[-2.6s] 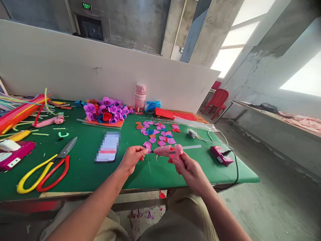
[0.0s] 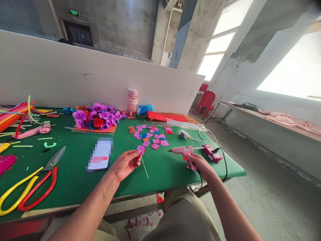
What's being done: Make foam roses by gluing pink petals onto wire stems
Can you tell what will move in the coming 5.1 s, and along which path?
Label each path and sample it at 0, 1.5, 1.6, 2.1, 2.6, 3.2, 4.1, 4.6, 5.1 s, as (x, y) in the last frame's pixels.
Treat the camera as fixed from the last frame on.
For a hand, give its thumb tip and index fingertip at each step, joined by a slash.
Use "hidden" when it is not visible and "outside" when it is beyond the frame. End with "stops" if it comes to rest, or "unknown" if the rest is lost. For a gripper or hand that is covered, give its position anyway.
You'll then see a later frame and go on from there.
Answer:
right hand: (185, 153)/(186, 159) (140, 154)/(142, 155) (140, 155)/(142, 154) (139, 156)/(140, 155) (141, 154)/(141, 155) (141, 155)/(139, 157) stops

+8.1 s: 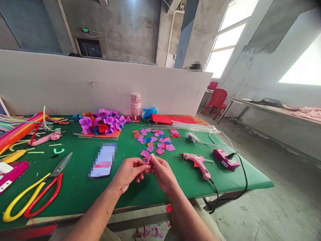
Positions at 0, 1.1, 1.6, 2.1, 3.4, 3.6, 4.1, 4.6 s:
wire stem with pink petal bud: (148, 162) (144, 164) (147, 164) (149, 163) (150, 162) (151, 162) (146, 158) (138, 159)
left hand: (151, 165)/(148, 170) (147, 163)/(145, 165) (149, 165)/(149, 167) (151, 165)/(148, 169) (154, 164)/(151, 168) (155, 165)/(151, 169) (150, 163)/(148, 164) (142, 159)/(141, 163)
right hand: (152, 156)/(147, 162) (160, 152)/(156, 154) (149, 158)/(145, 161) (151, 158)/(146, 159) (149, 159)/(147, 161) (150, 158)/(148, 160) (172, 146)/(168, 147) (160, 152)/(161, 153)

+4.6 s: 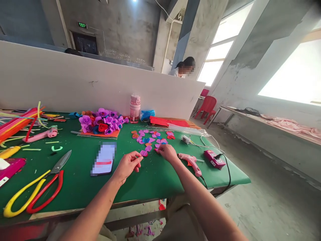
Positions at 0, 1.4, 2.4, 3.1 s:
pink hot glue gun: (191, 161) (191, 161) (191, 160) (170, 168)
wire stem with pink petal bud: (140, 157) (147, 163) (145, 161) (147, 159)
pink foam petal: (157, 147) (151, 176) (147, 175) (147, 174)
left hand: (144, 157)/(143, 160) (153, 167)/(151, 168) (145, 169)/(145, 171) (143, 170)/(145, 172)
right hand: (158, 152)/(158, 153) (150, 173)/(153, 172) (194, 166)/(195, 165) (172, 172)/(171, 178)

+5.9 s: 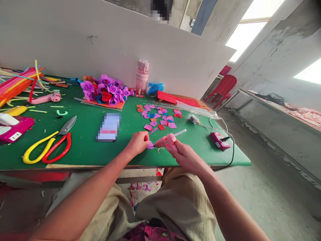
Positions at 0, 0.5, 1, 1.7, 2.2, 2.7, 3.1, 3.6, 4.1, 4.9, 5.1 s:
pink hot glue gun: hidden (171, 142) (189, 140) (194, 140) stops
wire stem with pink petal bud: (152, 133) (151, 132) (147, 127) (145, 122) (151, 125) (157, 129) stops
pink foam petal: (150, 145) (149, 145) (154, 141) (149, 139) (156, 125) stops
left hand: (146, 142)/(148, 144) (146, 141)/(147, 143) (154, 137)/(147, 137) (151, 134)/(145, 135) (146, 126)/(147, 126) (157, 134)/(152, 138) (159, 135)/(153, 137) (159, 134)/(154, 137) (158, 135)/(152, 137) (157, 134)/(152, 137) (157, 133)/(154, 134)

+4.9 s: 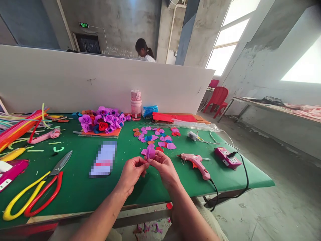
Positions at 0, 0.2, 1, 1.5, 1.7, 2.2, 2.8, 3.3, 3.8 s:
wire stem with pink petal bud: (149, 157) (150, 157) (144, 161) stops
pink foam petal: (151, 153) (153, 152) (145, 156) stops
left hand: (152, 163)/(148, 166) (152, 162)/(150, 162) (144, 160)/(146, 157) (138, 153)/(141, 149) (143, 158)/(146, 156) (143, 158)/(145, 156) (145, 160)/(145, 160) stops
right hand: (148, 159)/(148, 154) (149, 158)/(151, 152) (144, 164)/(146, 157) (144, 164)/(147, 159) (145, 164)/(147, 158) (145, 164)/(147, 160) (144, 166)/(146, 163) (143, 161)/(143, 162) (143, 161)/(143, 163)

